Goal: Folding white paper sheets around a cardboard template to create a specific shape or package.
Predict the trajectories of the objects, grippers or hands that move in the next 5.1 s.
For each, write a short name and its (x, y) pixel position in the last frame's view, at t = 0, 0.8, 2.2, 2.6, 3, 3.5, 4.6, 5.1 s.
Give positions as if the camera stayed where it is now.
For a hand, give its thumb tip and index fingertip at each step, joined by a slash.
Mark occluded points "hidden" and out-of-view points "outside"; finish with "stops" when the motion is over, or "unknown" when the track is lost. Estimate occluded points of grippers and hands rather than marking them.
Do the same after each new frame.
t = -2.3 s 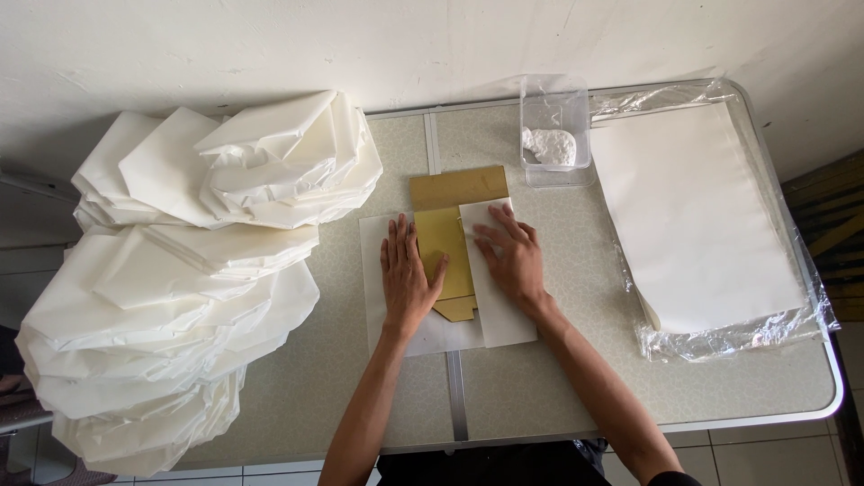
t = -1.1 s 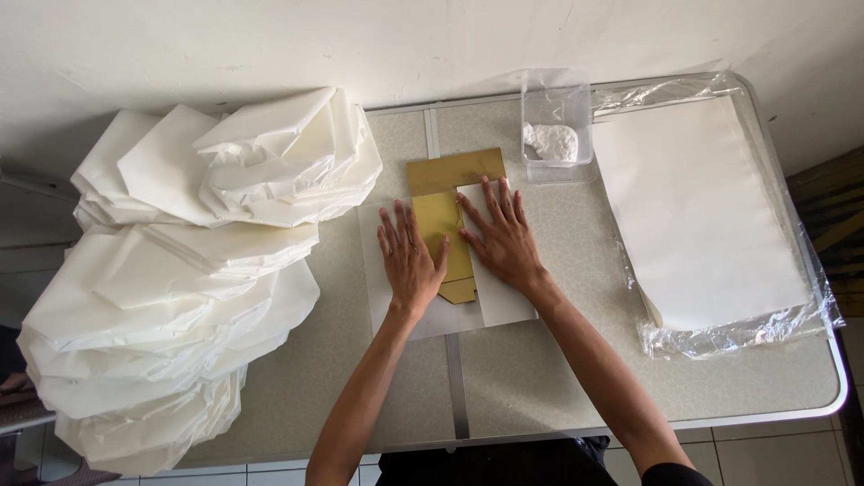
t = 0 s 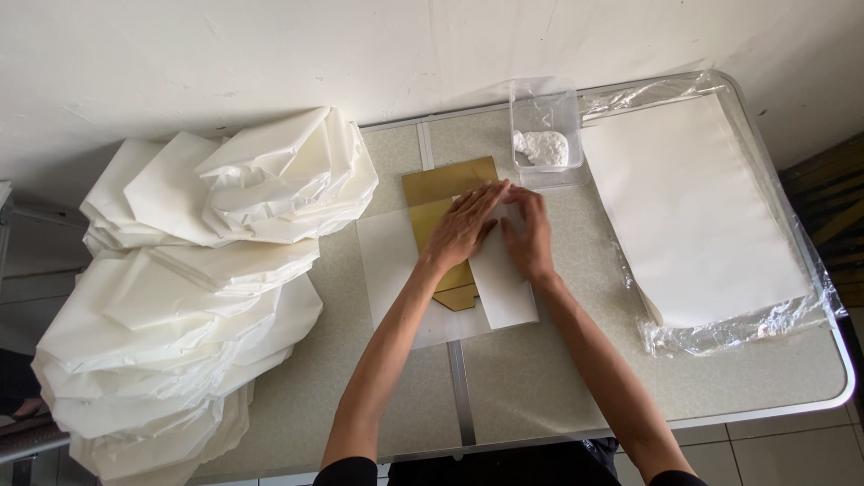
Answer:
left hand: (496, 219)/(509, 186) (496, 219)/(513, 198) (465, 216)/(476, 206) (479, 269)/(457, 225) (477, 272)/(469, 235) stops
right hand: (502, 223)/(504, 201) (520, 306)/(527, 241) (470, 252)/(474, 212) (479, 247)/(474, 214) (500, 201)/(495, 185) (509, 171)/(536, 148) (480, 223)/(462, 204) (482, 225)/(461, 207)

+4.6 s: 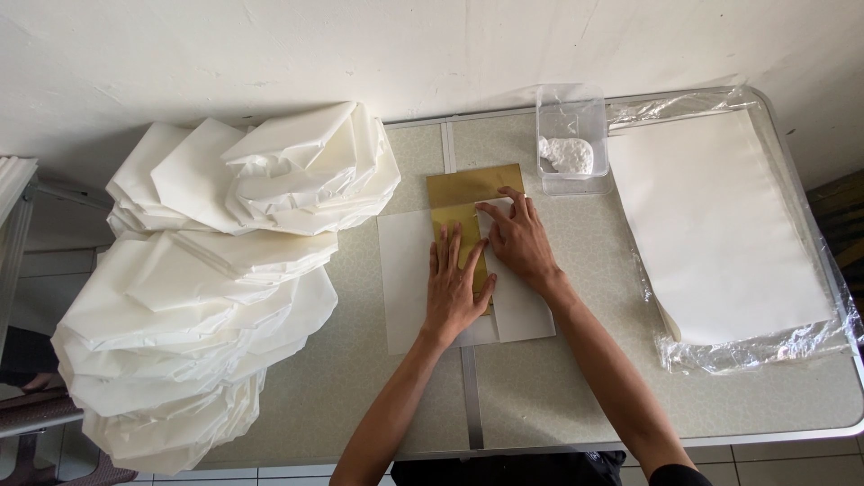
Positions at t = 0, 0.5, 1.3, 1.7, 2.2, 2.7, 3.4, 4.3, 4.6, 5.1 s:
left hand: (494, 275)/(486, 240) (495, 276)/(487, 240) (494, 276)/(487, 241) (494, 277)/(486, 240) (495, 276)/(487, 241) (494, 276)/(486, 241) (497, 280)/(474, 249) (505, 286)/(478, 247) (504, 283)/(478, 245) (503, 291)/(481, 243)
right hand: (496, 226)/(479, 207) (498, 229)/(478, 210) (502, 225)/(478, 207) (508, 229)/(481, 211) (511, 233)/(484, 208) (512, 239)/(488, 190) (513, 228)/(485, 229) (510, 239)/(488, 232) (510, 237)/(488, 235) (516, 236)/(482, 222)

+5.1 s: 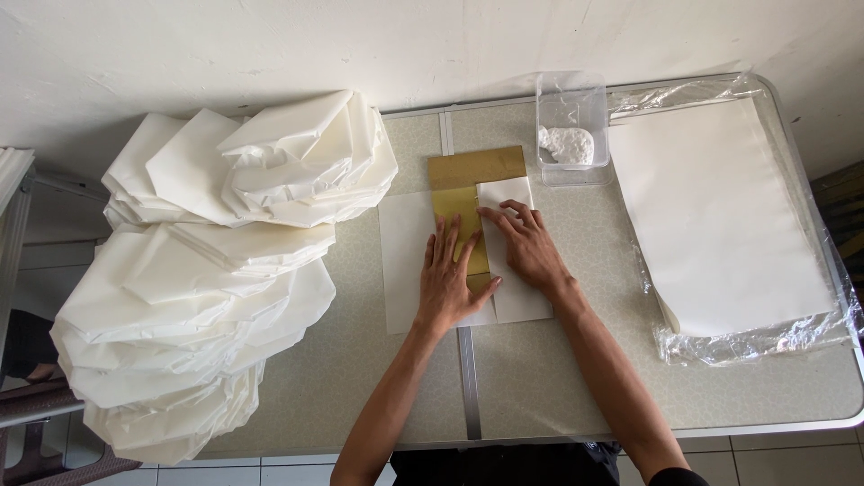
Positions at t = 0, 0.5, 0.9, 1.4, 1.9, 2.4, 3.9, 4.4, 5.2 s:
right hand: (514, 227)/(480, 212) (518, 227)/(484, 198) (521, 224)/(485, 176) (512, 214)/(493, 159) (506, 237)/(485, 226) (507, 236)/(487, 238) (543, 186)/(551, 164) (539, 176)/(559, 155) (508, 229)/(500, 215)

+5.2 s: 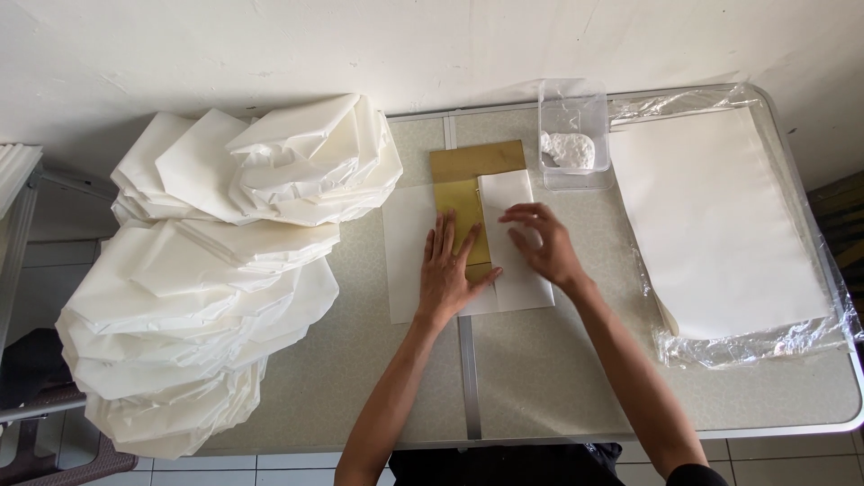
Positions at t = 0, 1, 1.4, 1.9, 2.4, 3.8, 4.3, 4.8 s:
left hand: (503, 272)/(479, 225) (503, 273)/(480, 224) (503, 272)/(478, 225) (502, 273)/(479, 226) (504, 272)/(478, 226) (478, 295)/(477, 231) (493, 286)/(475, 237) (495, 284)/(474, 235)
right hand: (510, 230)/(502, 217) (513, 242)/(489, 232) (522, 247)/(495, 241) (518, 240)/(493, 251) (517, 250)/(489, 238) (515, 250)/(495, 258) (524, 254)/(501, 262) (519, 243)/(492, 261)

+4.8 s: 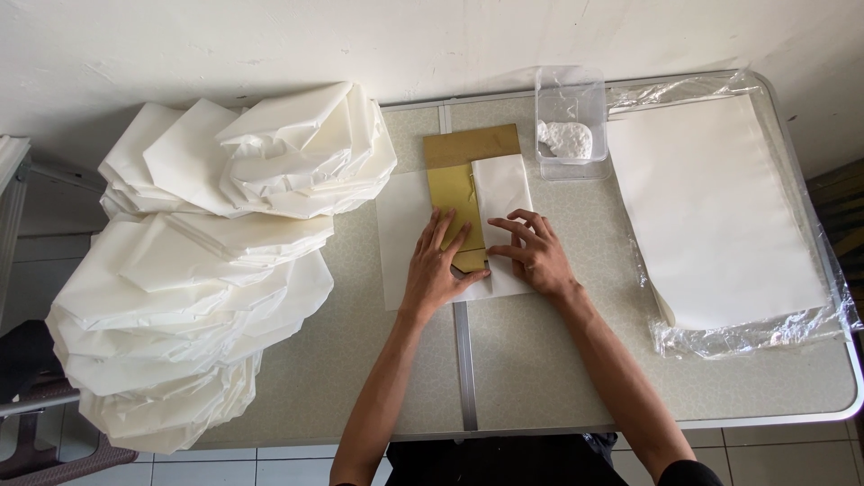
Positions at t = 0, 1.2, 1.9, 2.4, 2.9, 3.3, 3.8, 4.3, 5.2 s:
right hand: (515, 234)/(488, 252) (539, 162)/(557, 146) (497, 243)/(489, 222) (507, 252)/(492, 254) (515, 247)/(492, 262) (519, 248)/(493, 259) (520, 252)/(490, 251) (514, 306)/(487, 283) (521, 265)/(493, 275)

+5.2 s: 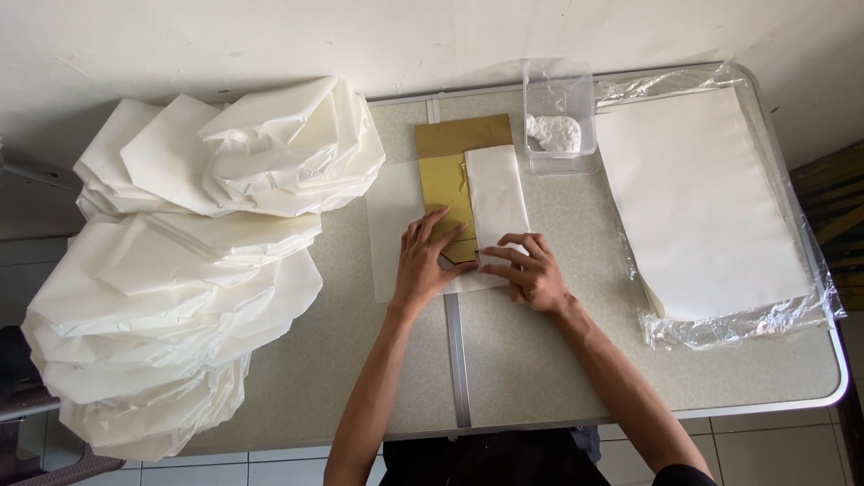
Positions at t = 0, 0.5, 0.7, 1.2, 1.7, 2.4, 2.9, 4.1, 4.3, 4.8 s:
white paper sheet: (454, 223) (456, 228) (458, 229) (465, 236) (478, 232) stops
left hand: (478, 267)/(464, 227) (475, 259)/(467, 234) (424, 227)/(408, 206) (403, 247)/(397, 235) (469, 232)/(441, 180) (488, 244)/(471, 197) (488, 244)/(471, 198) (471, 182)/(471, 164) (471, 184)/(473, 165) (482, 246)/(477, 210)
right hand: (512, 262)/(484, 272) (520, 247)/(486, 242) (523, 233)/(518, 197) (518, 232)/(502, 205) (517, 231)/(502, 206) (517, 230)/(502, 206) (519, 231)/(502, 206) (492, 247)/(500, 203) (482, 262)/(494, 204) (490, 243)/(490, 205)

